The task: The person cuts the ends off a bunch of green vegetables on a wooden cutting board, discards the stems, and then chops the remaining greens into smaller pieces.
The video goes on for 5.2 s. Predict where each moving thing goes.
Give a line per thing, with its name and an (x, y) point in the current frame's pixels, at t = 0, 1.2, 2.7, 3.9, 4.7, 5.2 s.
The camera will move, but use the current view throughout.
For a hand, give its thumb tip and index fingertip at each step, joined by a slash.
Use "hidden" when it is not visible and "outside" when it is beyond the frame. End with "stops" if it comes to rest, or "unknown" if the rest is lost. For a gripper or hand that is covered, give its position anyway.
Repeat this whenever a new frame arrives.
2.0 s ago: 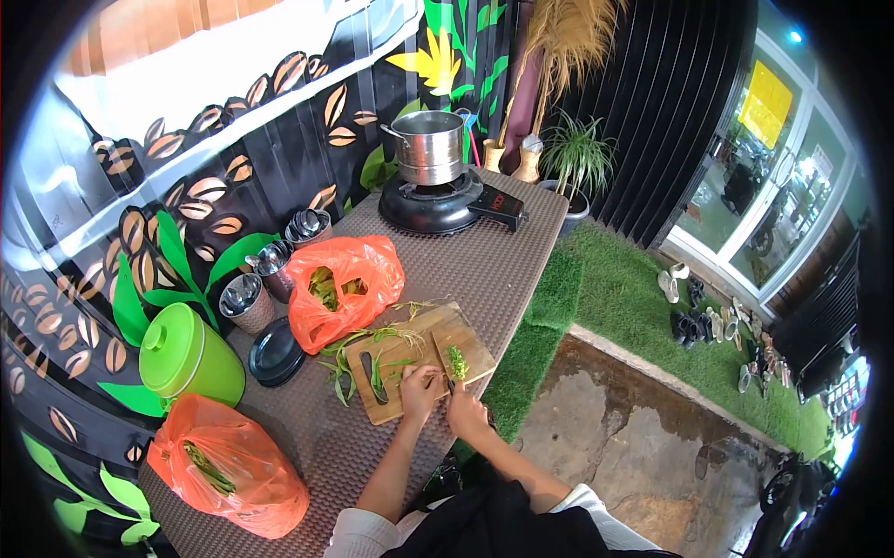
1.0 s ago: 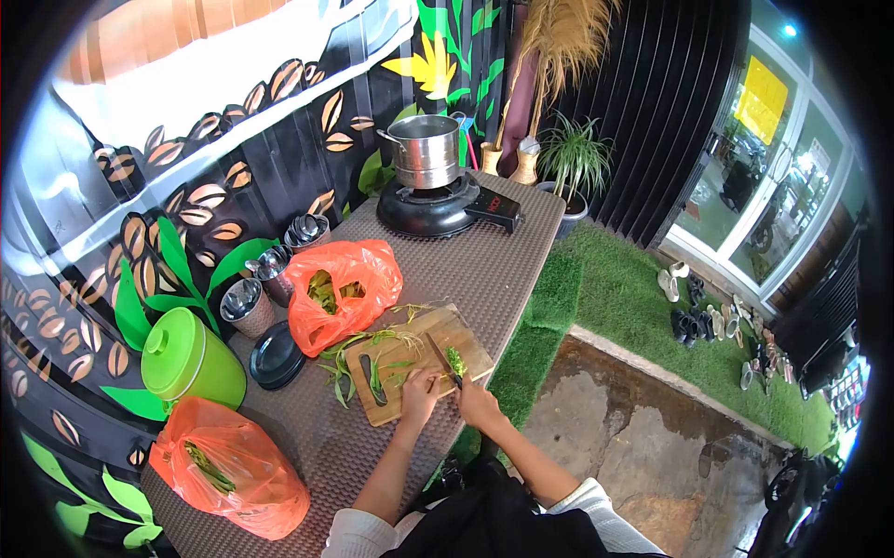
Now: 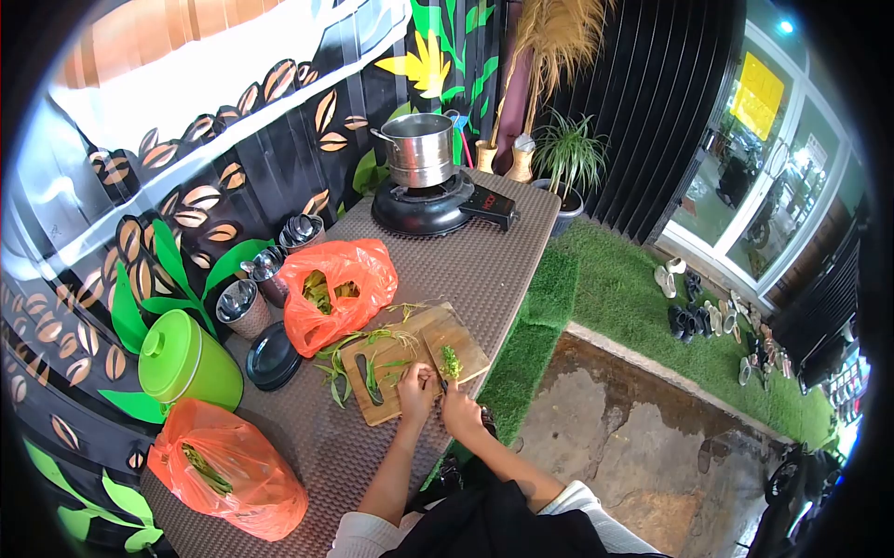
thin green vegetable stem: (426, 378) (434, 372) (430, 376) (405, 368) (397, 374) (417, 367)
left hand: (434, 371)/(429, 366) (434, 372)/(434, 357) (434, 370)/(431, 365) (414, 360)/(411, 358) (403, 370)/(402, 367) (421, 371)/(422, 365)

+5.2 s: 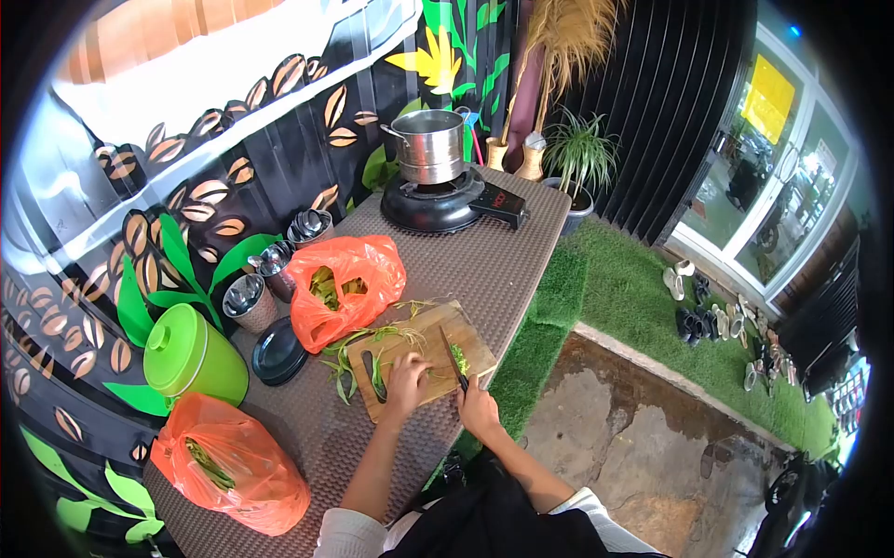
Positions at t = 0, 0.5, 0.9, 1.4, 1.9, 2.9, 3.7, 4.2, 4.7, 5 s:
thin green vegetable stem: (423, 365) (441, 371) (438, 373) (438, 375) (436, 375) (431, 379) (435, 371) (438, 379) stops

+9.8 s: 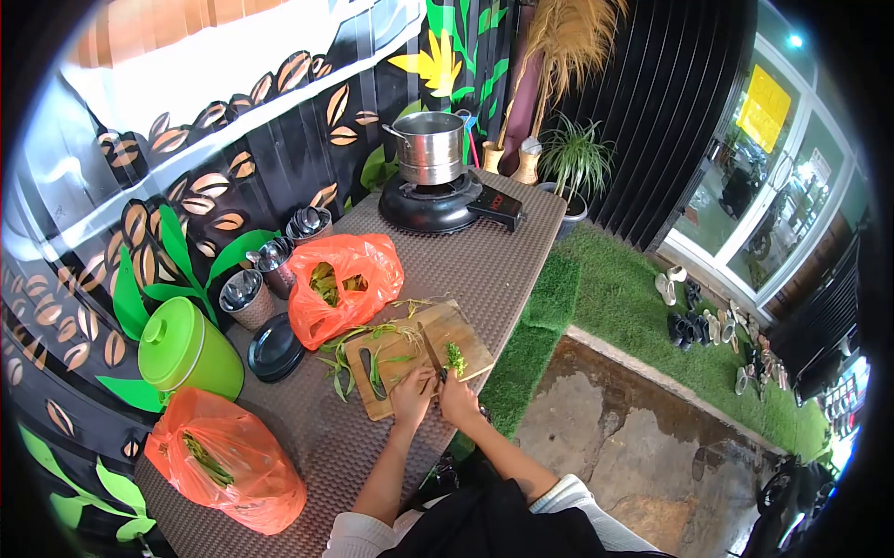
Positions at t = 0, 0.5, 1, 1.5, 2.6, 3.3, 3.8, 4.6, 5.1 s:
thin green vegetable stem: (427, 381) (428, 368) (388, 364) (419, 369) (408, 373) (425, 377) (425, 378) stops
left hand: (433, 374)/(429, 367) (441, 362)/(435, 356) (393, 363)/(390, 358) (424, 362)/(423, 358) (415, 370)/(416, 362) (437, 372)/(433, 371) stops

